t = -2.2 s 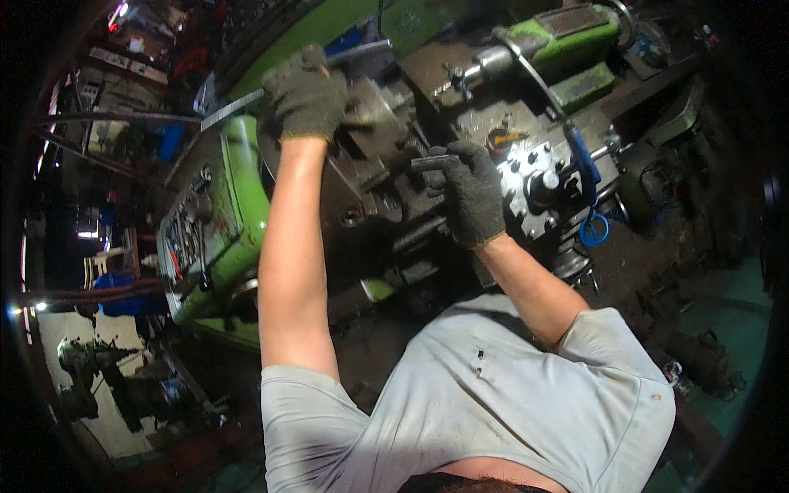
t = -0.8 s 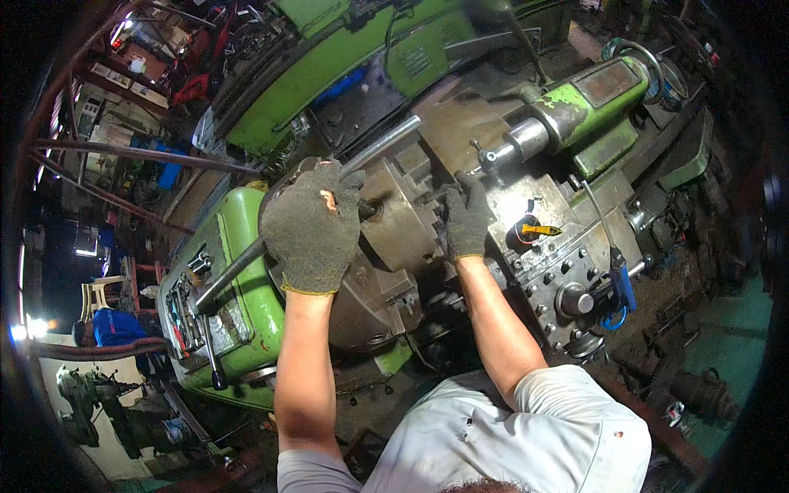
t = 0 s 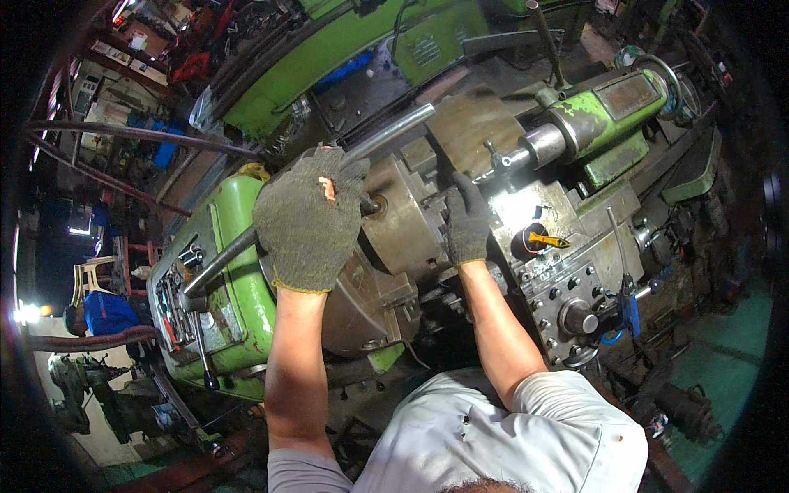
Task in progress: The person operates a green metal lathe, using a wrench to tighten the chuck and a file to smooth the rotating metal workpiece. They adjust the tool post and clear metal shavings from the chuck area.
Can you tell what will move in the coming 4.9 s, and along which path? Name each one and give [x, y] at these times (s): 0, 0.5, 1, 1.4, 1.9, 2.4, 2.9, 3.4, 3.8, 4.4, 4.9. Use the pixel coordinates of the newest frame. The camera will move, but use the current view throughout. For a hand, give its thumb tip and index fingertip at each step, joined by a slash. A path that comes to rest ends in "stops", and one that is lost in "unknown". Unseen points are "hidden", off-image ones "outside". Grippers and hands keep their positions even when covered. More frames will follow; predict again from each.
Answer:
long T-handle chuck wrench: [316, 189] [316, 187] [317, 184] [317, 178] [316, 167] [318, 168] [324, 158] [337, 159] [337, 160] [342, 140] [348, 130]
left hand: [352, 172]/[336, 159] [357, 169]/[339, 166] [348, 170]/[335, 157] [347, 170]/[338, 154] [363, 180]/[357, 162] [359, 170]/[348, 159] [360, 158]/[363, 141] [387, 196]/[340, 144] [355, 145]/[342, 144] [372, 148]/[335, 126] [369, 142]/[333, 127]
right hand: [456, 190]/[458, 174] [452, 194]/[457, 179] [450, 194]/[453, 179] [449, 194]/[448, 181] [448, 192]/[448, 179] [448, 191]/[449, 178] [447, 191]/[447, 177] [458, 202]/[466, 184] [463, 247]/[468, 225] [552, 387]/[551, 365] [645, 404]/[650, 386]

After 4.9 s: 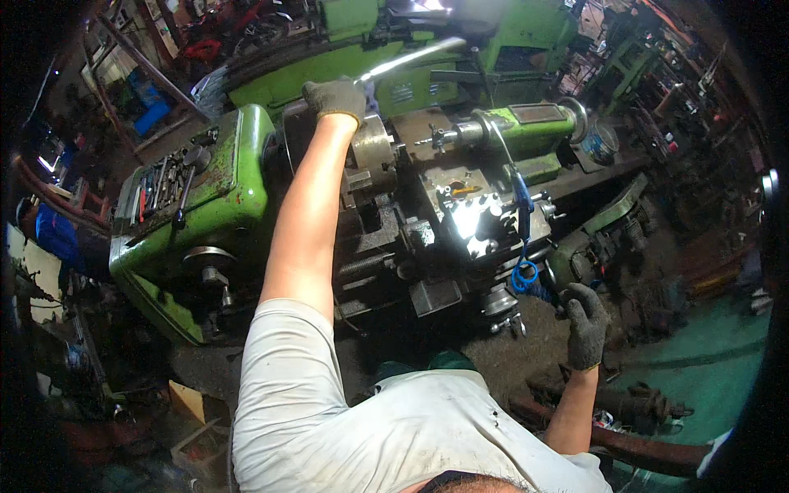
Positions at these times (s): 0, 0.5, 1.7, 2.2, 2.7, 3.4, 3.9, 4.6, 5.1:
long T-handle chuck wrench: [353, 86] [332, 93] [311, 98] stops
short metal rod workpiece: [399, 147] [399, 147] [399, 147] [377, 161] stops
left hand: [364, 92]/[344, 84] [361, 82]/[349, 79] [417, 156]/[414, 155] [385, 153]/[390, 158] [389, 152]/[395, 156] stops
right hand: [571, 302]/[570, 287] [588, 253]/[584, 244] [595, 141]/[598, 137] [585, 115]/[583, 121] stops

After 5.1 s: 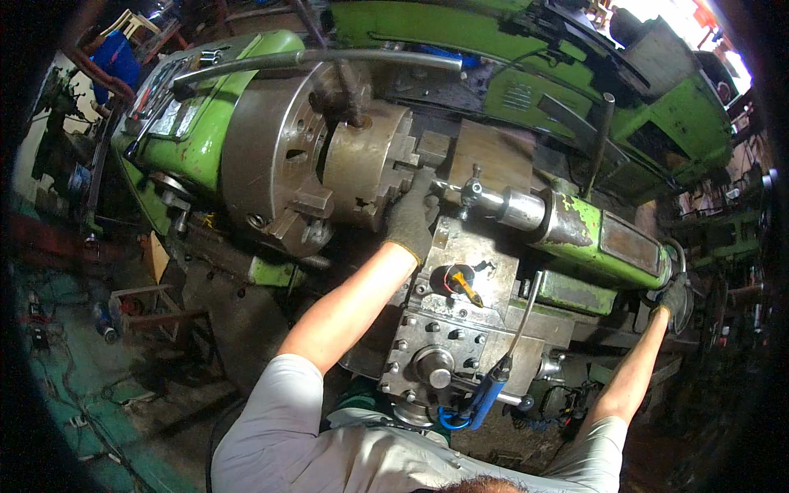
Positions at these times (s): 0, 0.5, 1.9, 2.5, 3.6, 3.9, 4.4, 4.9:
left hand: [422, 172]/[429, 182] [426, 175]/[429, 181] [452, 203]/[450, 193] [438, 225]/[431, 207] [403, 126]/[394, 82] [390, 81]/[377, 46] [367, 66]/[370, 44] [378, 63]/[377, 44]
right hand: [685, 270]/[669, 283] [684, 270]/[671, 284] [683, 270]/[672, 280] [683, 270]/[671, 279] [662, 309]/[661, 319] [588, 411]/[585, 421] [508, 429]/[509, 437] [544, 456]/[544, 449]

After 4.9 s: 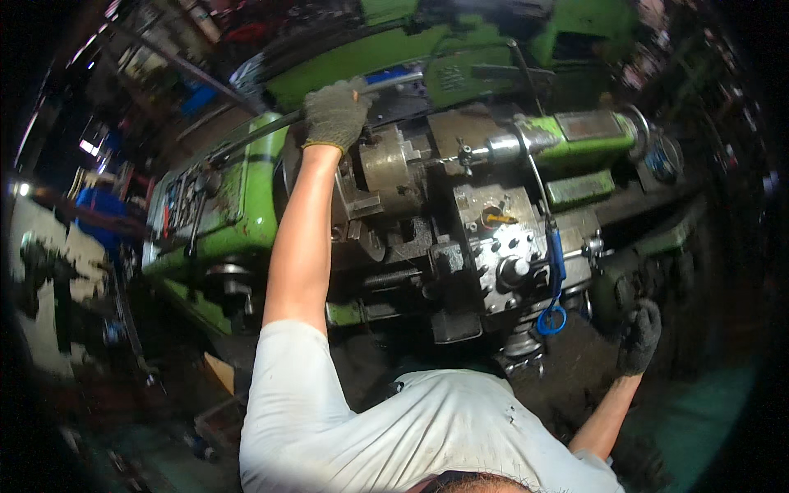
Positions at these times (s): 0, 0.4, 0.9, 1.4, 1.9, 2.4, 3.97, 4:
long T-handle chuck wrench: [325, 105] [342, 102] [342, 105] [346, 104] [347, 102] [337, 109] [386, 96] [390, 96]
left hand: [367, 100]/[357, 89] [386, 93]/[376, 83] [379, 101]/[370, 86] [380, 100]/[372, 86] [383, 99]/[373, 86] [386, 98]/[370, 93] [372, 117]/[381, 84] [375, 119]/[383, 85]
right hand: [637, 312]/[634, 309] [437, 185]/[441, 179] [433, 165]/[427, 163] [438, 162]/[433, 162] [433, 169]/[436, 161] [436, 162]/[434, 160] [451, 149]/[461, 148] [460, 140]/[470, 139]

